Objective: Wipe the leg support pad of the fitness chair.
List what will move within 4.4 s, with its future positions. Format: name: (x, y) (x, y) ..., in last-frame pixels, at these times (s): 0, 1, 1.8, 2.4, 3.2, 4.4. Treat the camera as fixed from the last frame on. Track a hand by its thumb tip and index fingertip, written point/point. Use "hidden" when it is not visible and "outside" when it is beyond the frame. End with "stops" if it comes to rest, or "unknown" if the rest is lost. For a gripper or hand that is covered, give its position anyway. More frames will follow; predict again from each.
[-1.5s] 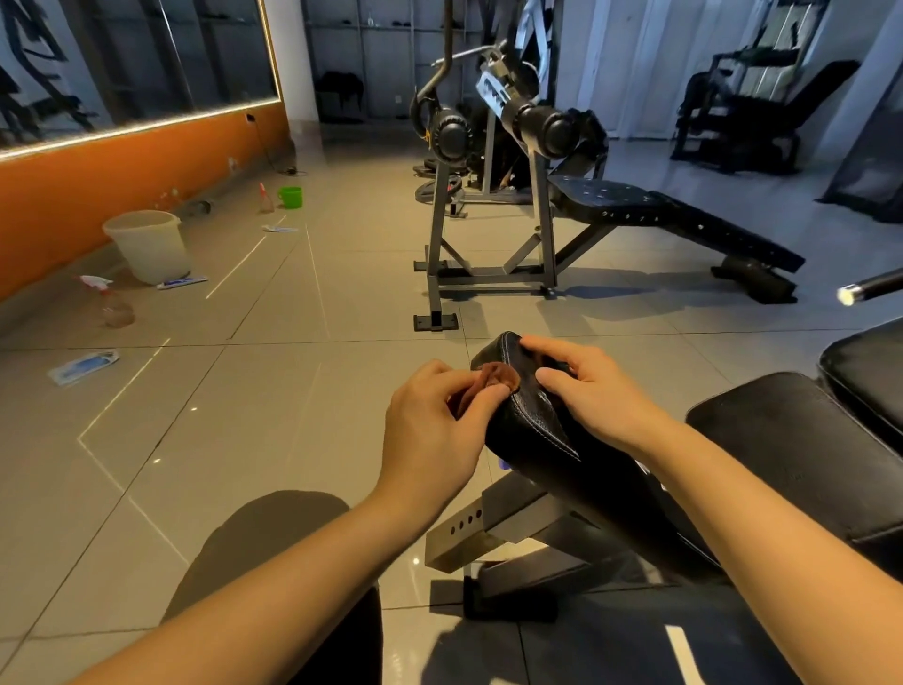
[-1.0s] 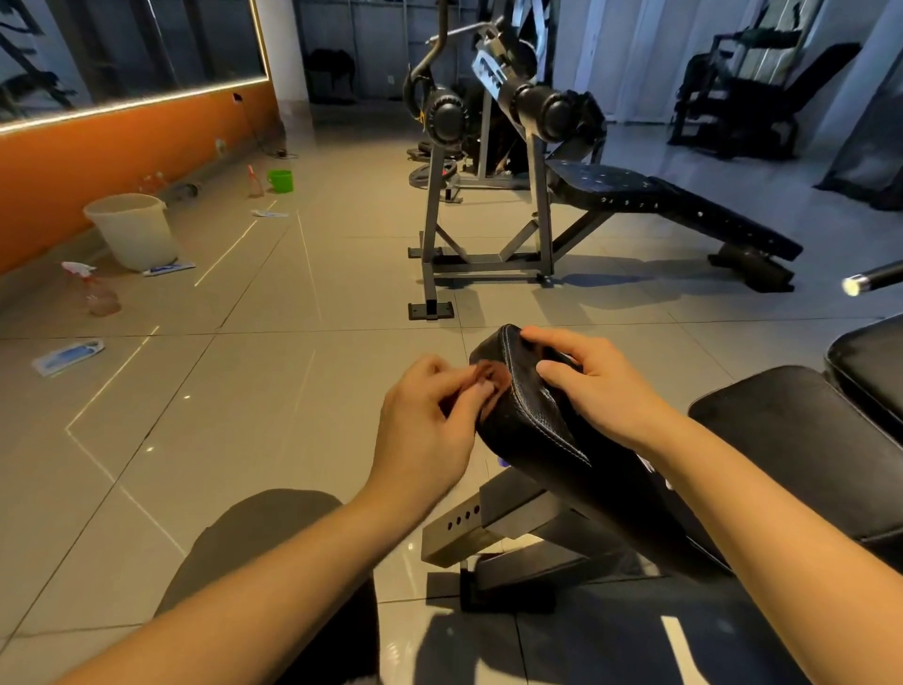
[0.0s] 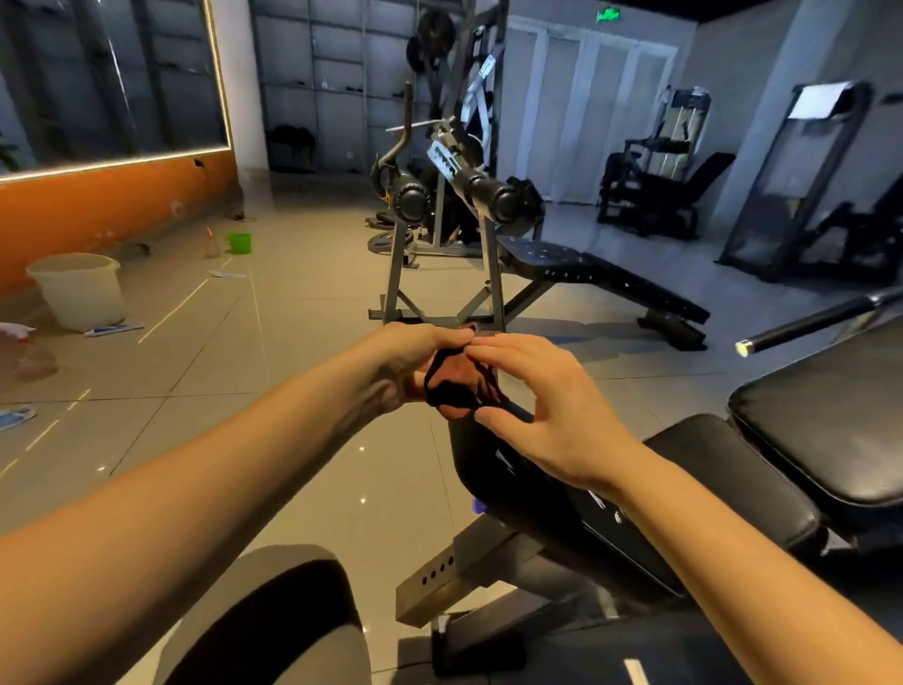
reddish-brown cleaning cloth: (457, 381) (568, 395) (567, 397) (610, 427) (648, 410) (519, 452)
left hand: (474, 338)/(472, 353) (552, 368)/(540, 377) (551, 351)/(544, 361) (579, 403)/(603, 410) (581, 432)/(564, 424) (548, 493)/(485, 408)
right hand: (477, 408)/(465, 346) (591, 368)/(587, 378) (592, 388)/(562, 381) (625, 391)/(615, 381) (637, 375)/(632, 376) (508, 440)/(502, 439)

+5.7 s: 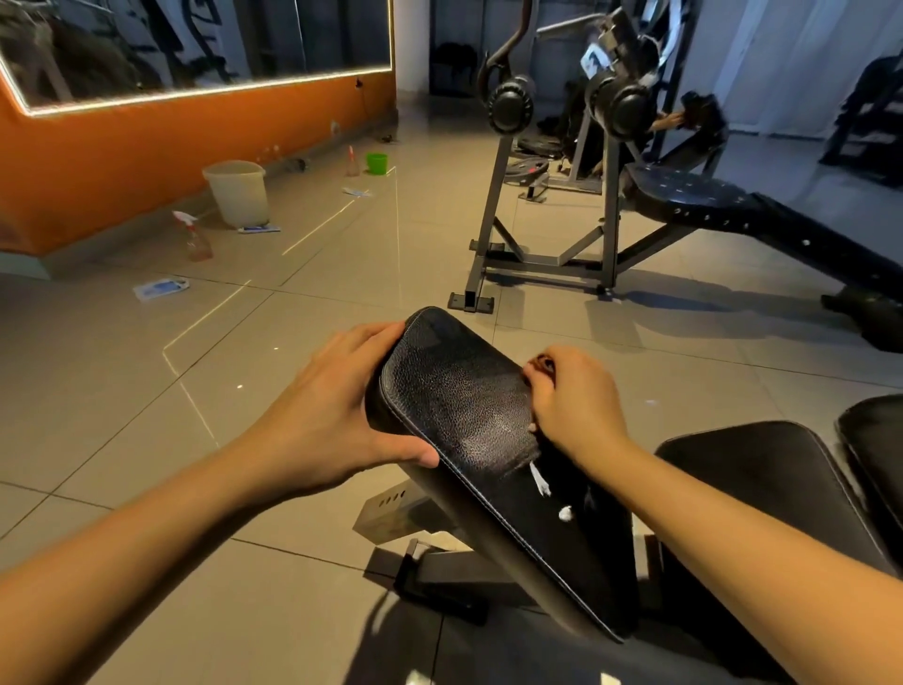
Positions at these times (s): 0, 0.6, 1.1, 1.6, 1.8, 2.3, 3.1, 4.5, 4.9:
reddish-brown cleaning cloth: (542, 370) (454, 426) (481, 442) (518, 439) (562, 394) (542, 385) (571, 424) (580, 421) (538, 429)
left hand: (438, 457)/(420, 320) (432, 455)/(412, 325) (430, 457)/(412, 328) (429, 454)/(410, 326) (434, 452)/(411, 326) (475, 478)/(423, 327) (454, 473)/(409, 334) stops
right hand: (526, 363)/(529, 374) (438, 403)/(437, 401) (472, 422)/(468, 418) (510, 423)/(502, 421) (550, 387)/(550, 405) (527, 382)/(530, 398) (561, 402)/(564, 417) (571, 403)/(572, 418) (531, 410)/(532, 416)

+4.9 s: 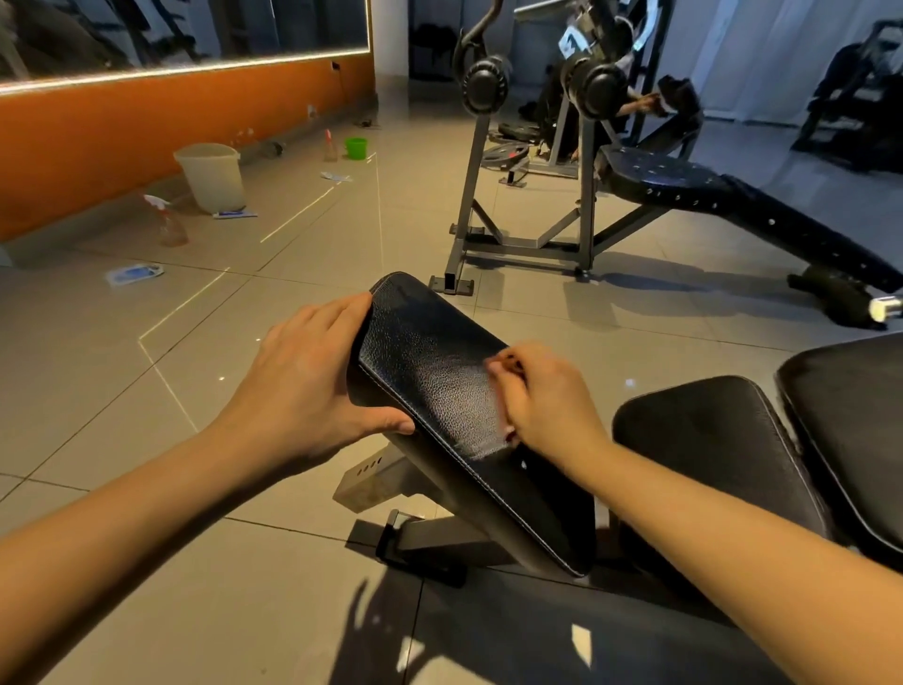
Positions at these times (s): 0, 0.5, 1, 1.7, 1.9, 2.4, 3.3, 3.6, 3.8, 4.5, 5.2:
reddish-brown cleaning cloth: (504, 387) (525, 384) (547, 403) (460, 396) (544, 420) (568, 419) (535, 427) (466, 384) (539, 436) (479, 352) (537, 401)
left hand: (418, 423)/(378, 293) (425, 424)/(373, 294) (418, 425)/(376, 296) (426, 433)/(374, 289) (435, 437)/(381, 296) (436, 440)/(387, 303) (434, 440)/(391, 306) stops
right hand: (497, 369)/(498, 376) (524, 362)/(525, 359) (540, 389)/(541, 388) (458, 373)/(450, 369) (540, 406)/(538, 410) (570, 409)/(571, 415) (534, 407)/(531, 413) (461, 369)/(455, 364) (532, 407)/(531, 411) (476, 342)/(471, 347) (534, 388)/(536, 400)

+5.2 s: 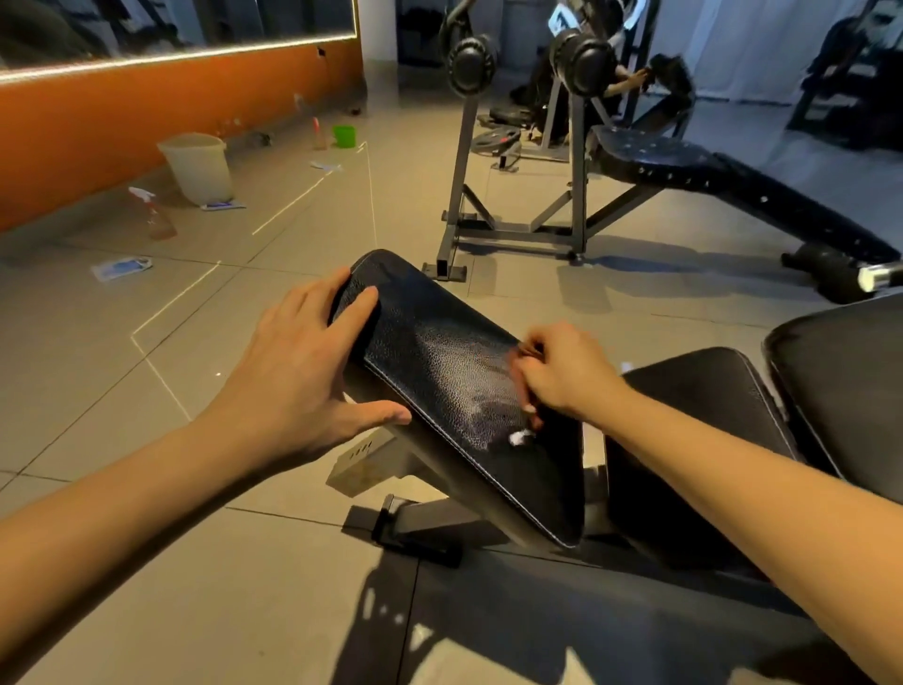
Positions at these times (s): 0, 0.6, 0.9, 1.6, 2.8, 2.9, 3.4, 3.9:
reddish-brown cleaning cloth: (525, 379) (478, 361) (481, 366) (515, 347) (444, 336) (510, 358) (513, 363) (540, 386)
right hand: (521, 366)/(524, 377) (471, 327)/(469, 339) (473, 334)/(475, 347) (518, 328)/(512, 344) (438, 295)/(444, 303) (511, 331)/(516, 343) (507, 336)/(513, 348) (537, 358)/(543, 368)

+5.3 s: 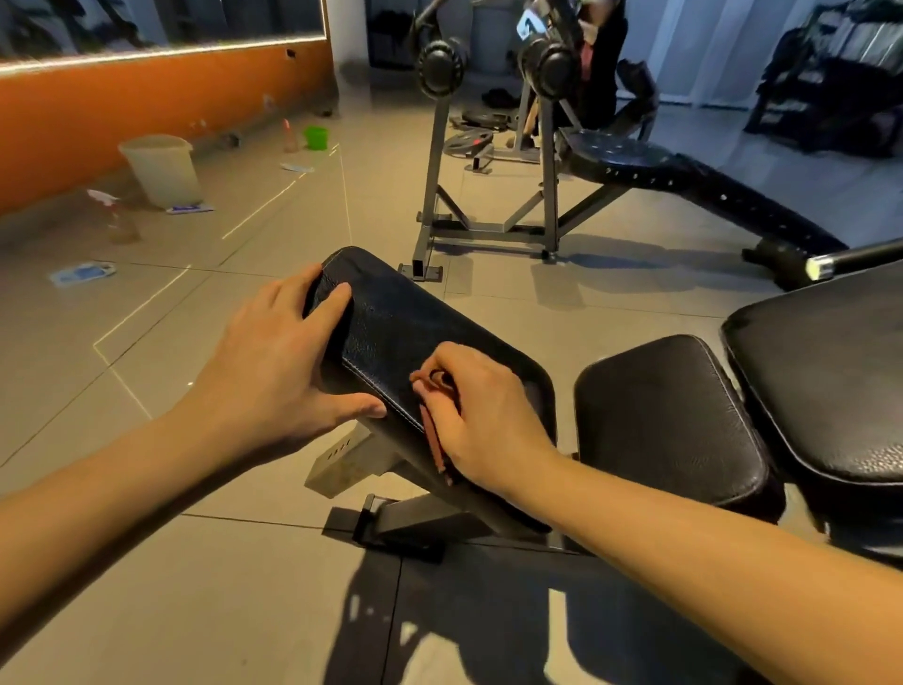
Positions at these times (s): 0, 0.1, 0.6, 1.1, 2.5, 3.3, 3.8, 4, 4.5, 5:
reddish-brown cleaning cloth: (433, 421) (466, 410) (508, 397) (531, 399) (485, 411) (523, 373) (507, 411) (518, 418) (537, 418) (476, 422)
left hand: (391, 405)/(348, 283) (390, 405)/(350, 285) (387, 407)/(348, 287) (391, 407)/(350, 280) (391, 405)/(350, 277) (389, 407)/(349, 279) (390, 407)/(351, 279) (387, 408)/(351, 283) (396, 411)/(352, 280) (415, 409)/(368, 290)
right hand: (423, 385)/(424, 383) (458, 373)/(460, 374) (503, 369)/(509, 378) (529, 365)/(534, 378) (479, 380)/(480, 383) (521, 377)/(523, 373) (494, 383)/(504, 384) (510, 388)/(518, 389) (537, 395)/(541, 395) (469, 392)/(469, 389)

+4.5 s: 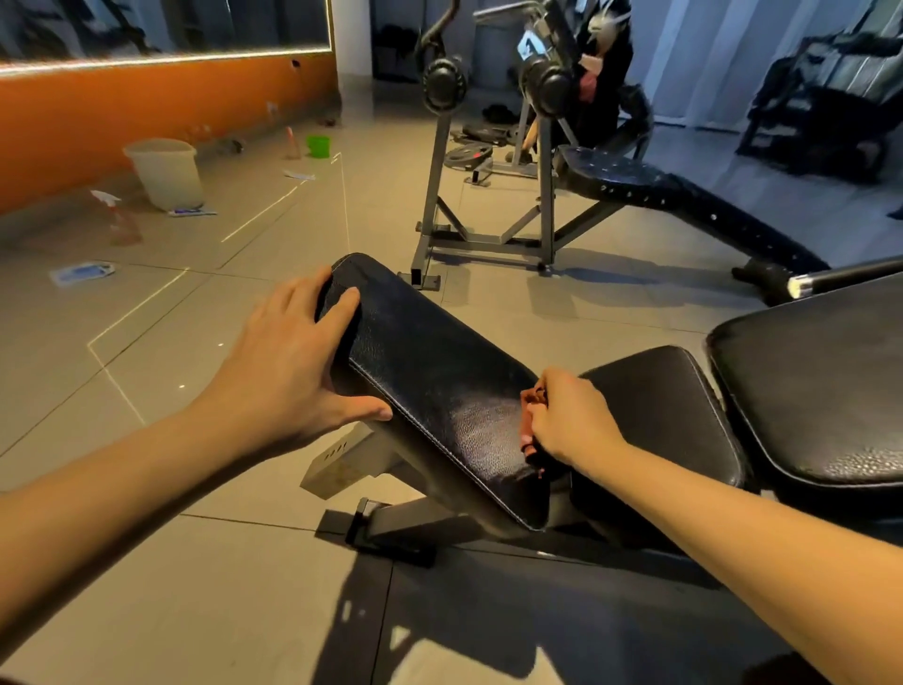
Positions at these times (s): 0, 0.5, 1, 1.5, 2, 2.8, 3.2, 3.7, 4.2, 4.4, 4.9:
reddish-brown cleaning cloth: (531, 421) (472, 423) (478, 390) (521, 378) (488, 399) (505, 420) (491, 444) (511, 458) (522, 485) (521, 498) (481, 489)
left hand: (399, 407)/(359, 283) (417, 405)/(373, 293) stops
right hand: (532, 398)/(535, 399) (467, 393)/(467, 390) (475, 358)/(477, 360) (522, 377)/(525, 380) (489, 380)/(487, 385) (504, 399)/(505, 401) (487, 410)/(489, 414) (501, 418)/(504, 419) (518, 447)/(523, 453) (514, 455)/(519, 459) (477, 448)/(479, 446)

